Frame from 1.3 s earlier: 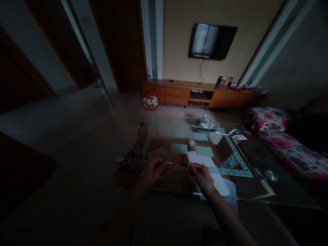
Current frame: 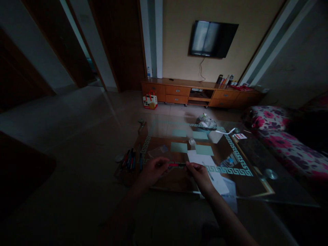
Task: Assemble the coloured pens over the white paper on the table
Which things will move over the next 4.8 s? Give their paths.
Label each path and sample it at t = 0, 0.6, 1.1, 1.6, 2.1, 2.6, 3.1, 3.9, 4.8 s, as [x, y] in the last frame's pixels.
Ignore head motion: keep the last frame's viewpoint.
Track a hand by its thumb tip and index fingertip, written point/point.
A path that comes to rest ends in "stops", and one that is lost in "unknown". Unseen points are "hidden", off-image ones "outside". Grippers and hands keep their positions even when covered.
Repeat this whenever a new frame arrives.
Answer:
red pen barrel: [174, 165] [172, 168] [171, 171] [171, 171] [170, 172] [160, 168] [158, 165] [159, 166] [164, 174]
black pen grip section: [182, 165] [179, 167] [176, 171] [175, 171] [174, 170] [164, 165] [161, 162] [162, 163] hidden
small pen tip cone: hidden hidden hidden [179, 171] [178, 168] [178, 165] [175, 167] [174, 165] hidden
left hand: [169, 165]/[169, 161] [168, 166]/[169, 171] [170, 174]/[176, 171] [169, 174]/[176, 171] [169, 176]/[175, 173] [160, 172]/[163, 169] [157, 169]/[161, 166] [157, 169]/[161, 166] [164, 177]/[169, 175]
right hand: [188, 163]/[186, 171] [185, 167]/[183, 167] [180, 172]/[178, 167] [181, 169]/[181, 174] [179, 169]/[179, 170] [179, 166]/[178, 166] [175, 170]/[173, 171] [176, 171]/[173, 166] [172, 170]/[173, 182]

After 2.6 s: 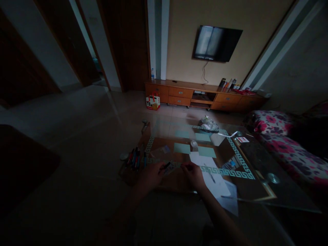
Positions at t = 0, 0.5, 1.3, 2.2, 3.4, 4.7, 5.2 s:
red pen barrel: [165, 167] [162, 164] [164, 165] [169, 173] [169, 174] [169, 169] [169, 169]
left hand: [165, 171]/[168, 168] [162, 168]/[166, 165] [162, 168]/[166, 165] [169, 176]/[174, 174] [170, 177]/[172, 178] [168, 171]/[172, 169] [169, 172]/[173, 169]
right hand: [183, 166]/[182, 166] [179, 170]/[176, 170] [179, 171]/[177, 166] [177, 169]/[178, 181] [176, 175]/[176, 180] [185, 173]/[181, 166] [183, 172]/[179, 168]

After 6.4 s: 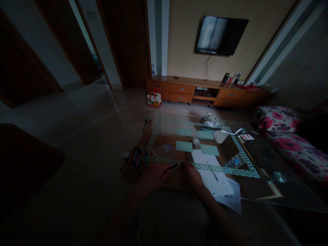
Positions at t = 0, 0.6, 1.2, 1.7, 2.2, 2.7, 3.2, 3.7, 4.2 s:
left hand: [170, 171]/[174, 168] [172, 173]/[174, 172] [174, 174]/[174, 174] [175, 174]/[177, 174] [175, 175]/[177, 174] [174, 175]/[177, 171] stops
right hand: [185, 172]/[181, 165] [187, 162]/[184, 170] [182, 167]/[182, 184] [181, 170]/[181, 181] [180, 173]/[178, 178] [179, 171]/[178, 171] [180, 171]/[180, 174] [182, 168]/[182, 176] [182, 169]/[181, 167]

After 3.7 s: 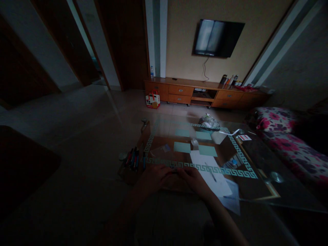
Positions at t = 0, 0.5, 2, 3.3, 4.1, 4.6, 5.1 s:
black pen grip section: hidden [176, 170] [178, 170] [188, 165] [182, 168] stops
right hand: [179, 170]/[180, 178] [179, 171]/[179, 169] [180, 170]/[181, 168] [191, 165]/[191, 161] [187, 171]/[183, 169] [187, 171]/[183, 168] [187, 171]/[184, 164]

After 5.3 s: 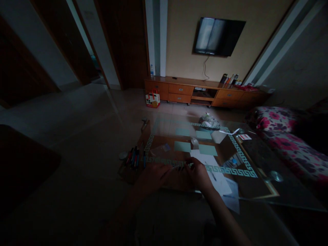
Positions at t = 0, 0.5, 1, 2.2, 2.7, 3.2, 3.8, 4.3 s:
right hand: [187, 165]/[186, 161] [182, 167]/[181, 169] [181, 171]/[180, 169] [189, 171]/[186, 170] [188, 171]/[186, 170] [189, 171]/[186, 170] [194, 171]/[195, 173] [183, 169]/[181, 168]

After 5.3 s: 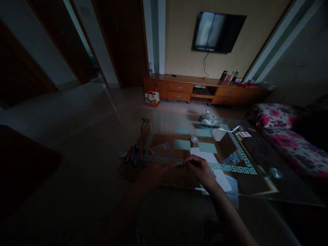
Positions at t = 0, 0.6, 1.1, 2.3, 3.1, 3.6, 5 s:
thin pen refill: [182, 163] [193, 168] [194, 164] hidden hidden hidden hidden
left hand: [166, 172]/[176, 164] [166, 172]/[175, 166] [166, 172]/[175, 165] [177, 178]/[173, 175] [174, 175]/[178, 164] [172, 168]/[173, 157] [171, 172]/[170, 167]
right hand: [186, 162]/[185, 164] [197, 157]/[198, 158] [192, 165]/[193, 162] [184, 165]/[180, 169] [180, 170]/[180, 169] [182, 168]/[182, 167] [187, 173]/[187, 176]

